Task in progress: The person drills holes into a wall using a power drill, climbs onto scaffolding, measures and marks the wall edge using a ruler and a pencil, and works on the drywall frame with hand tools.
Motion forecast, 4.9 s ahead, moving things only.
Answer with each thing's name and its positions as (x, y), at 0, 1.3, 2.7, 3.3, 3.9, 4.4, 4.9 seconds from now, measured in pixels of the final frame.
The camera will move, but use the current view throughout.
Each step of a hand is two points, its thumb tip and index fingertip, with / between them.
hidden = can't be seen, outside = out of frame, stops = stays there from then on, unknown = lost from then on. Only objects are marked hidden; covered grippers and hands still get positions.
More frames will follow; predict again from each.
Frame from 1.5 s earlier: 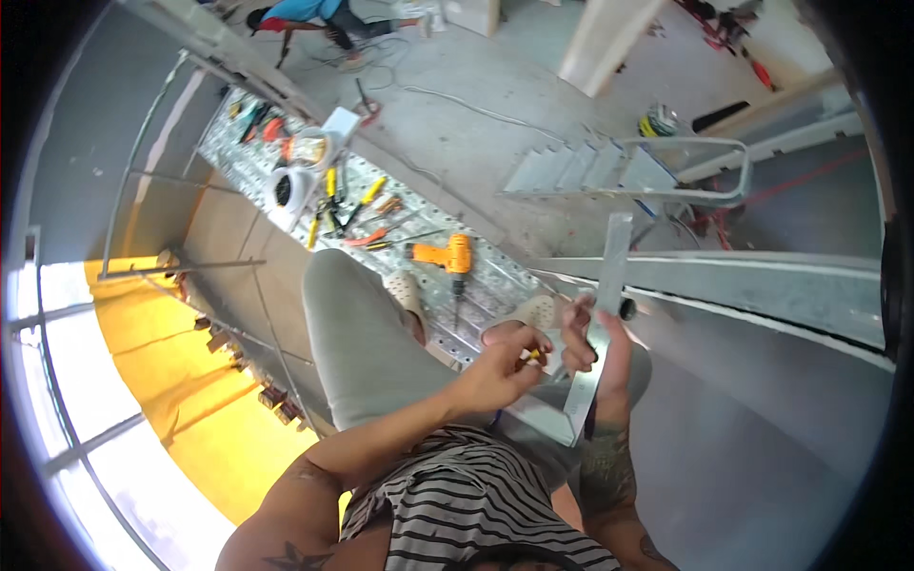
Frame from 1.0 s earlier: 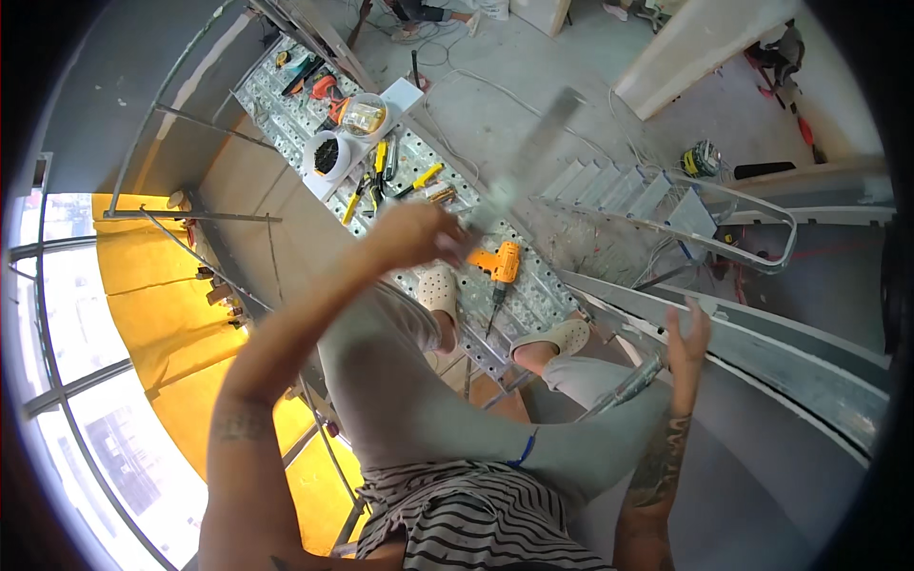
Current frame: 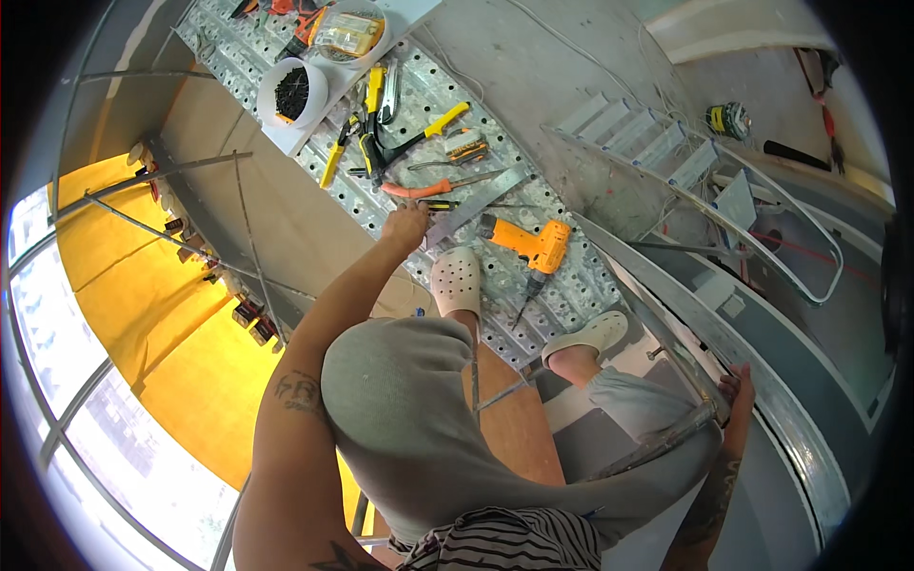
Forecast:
long black-handled screwdriver: (454, 206) hidden hidden hidden hidden (802, 531) (808, 532)
left hand: (415, 222)/(419, 207) (351, 309)/(351, 304) unknown

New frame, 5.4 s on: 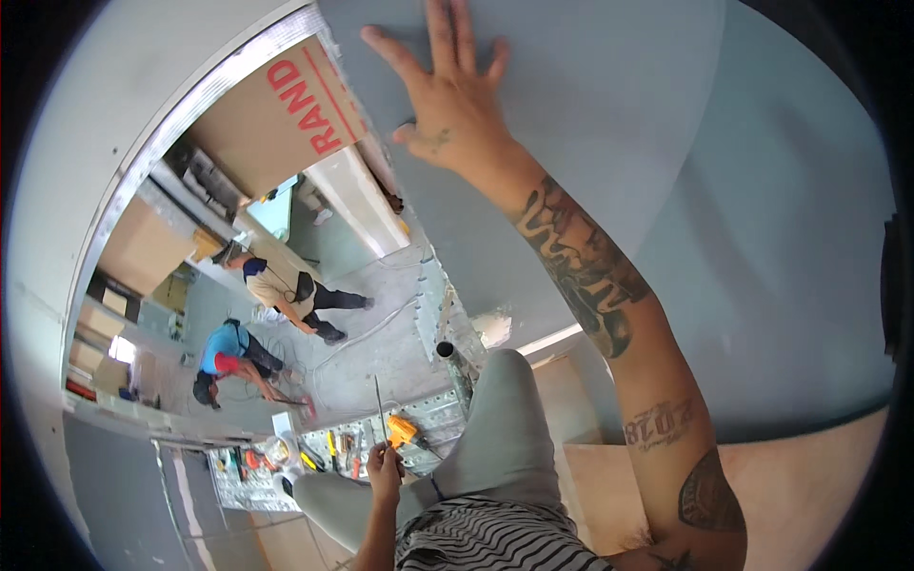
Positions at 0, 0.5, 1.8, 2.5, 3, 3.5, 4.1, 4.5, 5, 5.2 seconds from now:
long black-handled screwdriver: (383, 425) (426, 423) (451, 418) (371, 424) (374, 422) (377, 430) (380, 431) (381, 420) (391, 391) (418, 405)
left hand: (393, 440)/(394, 437) (434, 435)/(434, 434) (447, 423)/(450, 424) (369, 446)/(368, 444) (373, 451)/(369, 444) (375, 446)/(371, 442) (378, 438)/(376, 442) (380, 427)/(376, 434) (410, 409)/(406, 403) (433, 420)/(429, 414)
right hand: (407, 119)/(378, 24) (417, 267)/(416, 233) (467, 383)/(466, 375) (452, 426)/(452, 417) (467, 424)/(467, 416) (465, 413)/(468, 406) (463, 414)/(466, 408) (455, 413)/(459, 407) stops

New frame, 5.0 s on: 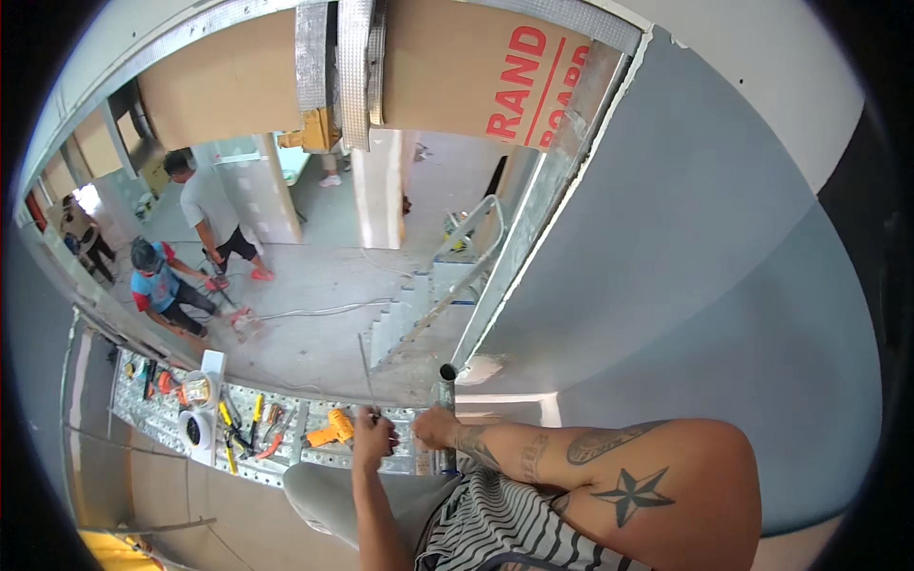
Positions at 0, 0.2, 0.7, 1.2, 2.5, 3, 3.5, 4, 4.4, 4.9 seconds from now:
long black-handled screwdriver: (371, 393) (398, 418) (405, 455) (414, 434) (404, 411) (409, 421) (420, 442) (408, 458) stops
left hand: (386, 418)/(381, 410) (410, 438)/(405, 431) (426, 466)/(416, 456) (427, 441)/(413, 438) (441, 436)/(417, 428) (426, 432)/(410, 427) (428, 455)/(419, 453) (417, 466)/(409, 464) (420, 466)/(409, 463) (428, 459)/(412, 459)
right hand: (417, 436)/(425, 430) (413, 438)/(421, 430) (419, 435)/(423, 428) (414, 427)/(419, 423) (418, 426)/(412, 423) (419, 421)/(414, 413) (418, 419)/(414, 416) (415, 429)/(415, 425) (421, 443)/(423, 441) (421, 443)/(423, 439)

